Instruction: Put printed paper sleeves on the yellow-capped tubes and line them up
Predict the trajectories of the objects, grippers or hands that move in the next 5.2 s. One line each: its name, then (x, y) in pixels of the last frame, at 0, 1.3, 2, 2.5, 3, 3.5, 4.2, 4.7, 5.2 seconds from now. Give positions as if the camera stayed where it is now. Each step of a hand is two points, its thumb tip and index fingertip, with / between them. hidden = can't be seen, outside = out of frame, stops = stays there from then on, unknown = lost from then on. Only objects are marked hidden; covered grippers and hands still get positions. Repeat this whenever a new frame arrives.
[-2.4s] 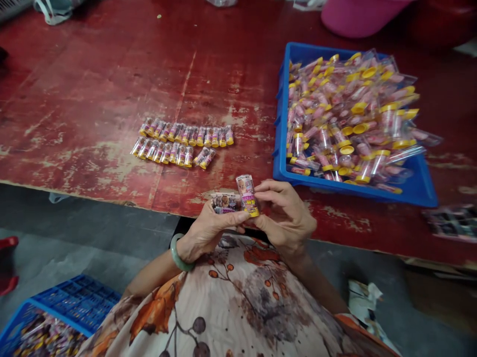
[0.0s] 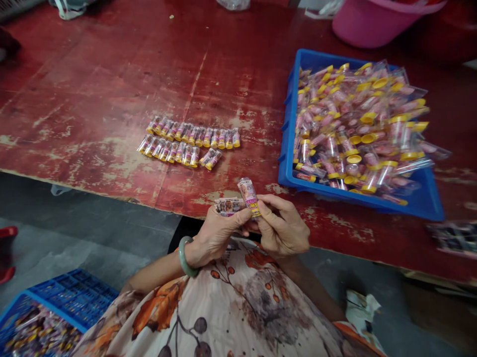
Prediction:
stack of printed sleeves: (230, 205) (227, 203) (226, 202) (142, 164) (138, 142) (135, 122) (254, 180) (251, 185) (250, 185)
yellow-capped pink tube: (250, 198) (245, 193) (244, 193) (159, 152) (157, 132) (156, 115) stops
yellow-capped pink tube: hidden hidden hidden hidden hidden hidden (303, 173) (278, 173) (303, 179)
left hand: (256, 210)/(253, 210) (252, 205)/(250, 206) (245, 203)/(248, 203) (166, 157)/(166, 163) unknown
right hand: (261, 214)/(256, 205) (256, 212)/(253, 200) (253, 211)/(253, 198) (263, 211)/(260, 208) (274, 213)/(270, 212) (318, 164)/(316, 165) (281, 176)/(289, 182) (265, 177)/(280, 183) (286, 183)/(287, 184)

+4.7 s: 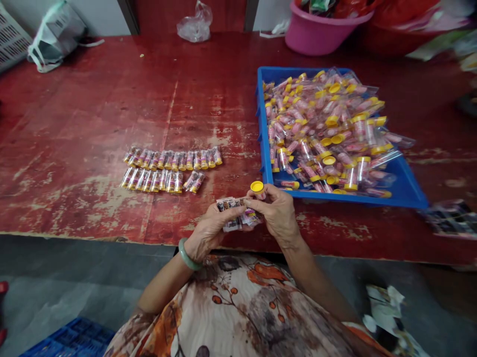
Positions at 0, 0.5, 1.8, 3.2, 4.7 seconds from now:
stack of printed sleeves: (233, 210) (232, 210) (222, 210) (230, 226) (228, 226)
yellow-capped pink tube: (257, 192) (283, 199) (266, 236) (249, 231) (245, 227)
left hand: (250, 210)/(249, 204) (252, 211)/(247, 202) (239, 205)/(235, 201) (254, 224)/(249, 218) (250, 221)/(248, 219)
right hand: (245, 199)/(261, 202) (266, 202)/(268, 203) (265, 235)/(282, 227) (266, 230)/(260, 234) (261, 233)/(254, 232)

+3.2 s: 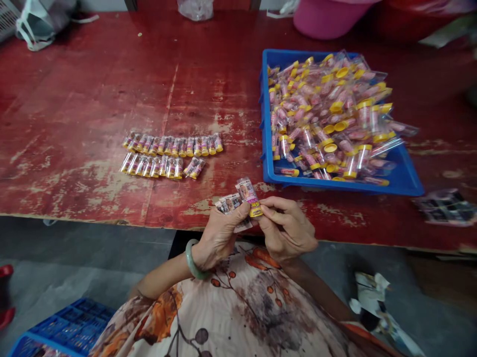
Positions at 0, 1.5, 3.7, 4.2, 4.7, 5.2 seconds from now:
stack of printed sleeves: (229, 206) (227, 206) hidden (208, 188) (222, 192) (210, 191)
yellow-capped pink tube: (250, 198) (247, 198) (119, 137) stops
yellow-capped pink tube: hidden hidden hidden (296, 174) (248, 202) (251, 206)
right hand: (264, 210)/(259, 212) (259, 215)/(253, 213) (284, 145)/(285, 139) (298, 163)/(295, 170) (240, 194)/(242, 202) (255, 213)/(257, 206)

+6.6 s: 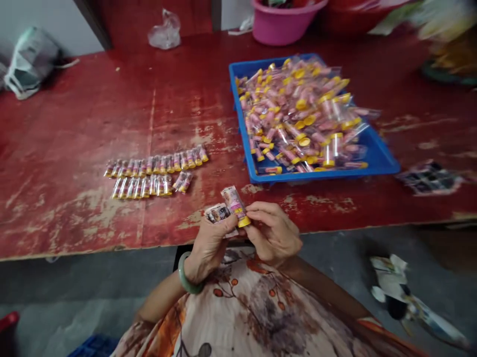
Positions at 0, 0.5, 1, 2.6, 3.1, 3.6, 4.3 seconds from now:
stack of printed sleeves: (218, 213) (214, 218) (214, 219) (90, 204) (196, 220) (182, 214) (199, 210)
yellow-capped pink tube: (236, 206) (234, 208) (234, 208) (107, 187) stops
yellow-capped pink tube: hidden hidden hidden hidden hidden (264, 189) (230, 206)
left hand: (241, 214)/(238, 209) (239, 222)/(238, 214) (238, 222)/(237, 216) (120, 194)/(125, 199) (201, 212)/(208, 209) (191, 209)/(193, 203) (210, 208)/(210, 206)
right hand: (252, 221)/(249, 214) (248, 222)/(242, 224) (248, 224)/(239, 226) (277, 171)/(270, 171) (263, 163)/(266, 176) (249, 184)/(248, 191) (218, 212)/(226, 203)

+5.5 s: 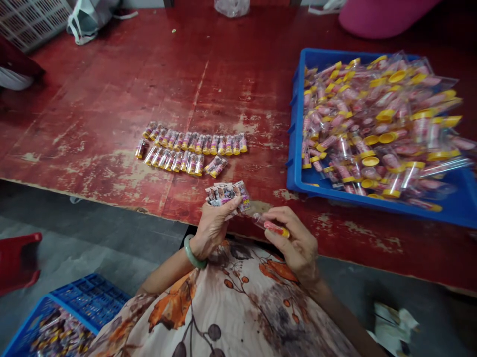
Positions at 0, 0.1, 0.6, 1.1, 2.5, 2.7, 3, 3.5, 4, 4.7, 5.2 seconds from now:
stack of printed sleeves: (225, 195) (226, 196) (227, 197) (229, 201) (241, 207) (241, 206) (241, 207) (236, 207) (156, 196) (135, 147) (128, 153)
yellow-capped pink tube: (271, 227) (270, 230) (273, 236) (263, 223) (265, 211) (265, 210) (264, 210) (255, 207) (166, 192) (148, 161) (138, 144)
left hand: (243, 198)/(237, 195) (242, 197)/(237, 196) (243, 197)/(241, 195) (249, 203)/(244, 200) (266, 221)/(260, 210) (267, 221)/(262, 209) (265, 221)/(261, 211) (258, 216)/(254, 210) (171, 194)/(169, 190) (145, 153)/(135, 155) (161, 156)/(157, 157)
right hand: (268, 231)/(264, 221) (269, 232)/(264, 221) (268, 236)/(274, 224) (257, 228)/(264, 222) (275, 226)/(273, 227) (276, 226)/(273, 228) (274, 226)/(271, 229) (264, 221)/(262, 223) (252, 225)/(254, 226) (252, 227)/(252, 229) (322, 169)/(321, 169)

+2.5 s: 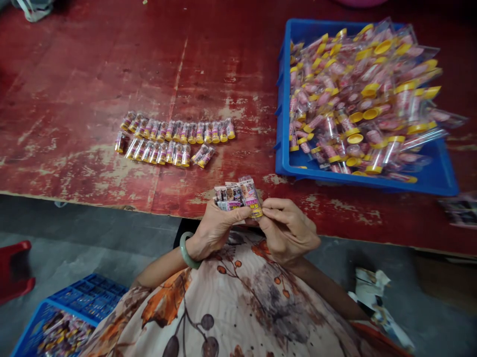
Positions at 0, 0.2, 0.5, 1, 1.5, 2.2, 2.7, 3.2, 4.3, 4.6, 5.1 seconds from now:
stack of printed sleeves: (228, 196) (228, 196) (228, 197) (224, 197) (140, 193) (111, 141) (99, 148) (213, 200) (217, 188) (220, 190) (221, 190)
yellow-capped pink tube: (251, 198) (251, 198) (251, 197) (242, 195) (152, 188) (128, 157) (113, 139) stops
yellow-capped pink tube: hidden hidden hidden hidden hidden hidden hidden hidden (250, 188) (248, 185) (260, 184)
left hand: (253, 209)/(248, 198) (254, 208)/(249, 197) (252, 208)/(248, 199) (246, 203)/(242, 198) (155, 190)/(154, 186) (125, 148)/(113, 151) (138, 149)/(135, 150) (219, 193)/(224, 199) (238, 188)/(237, 189) stops
right hand: (263, 212)/(261, 214) (263, 212)/(260, 214) (262, 212)/(259, 216) (252, 208)/(250, 210) (242, 213)/(243, 214) (241, 215)/(241, 217) (308, 151)/(306, 151) unknown

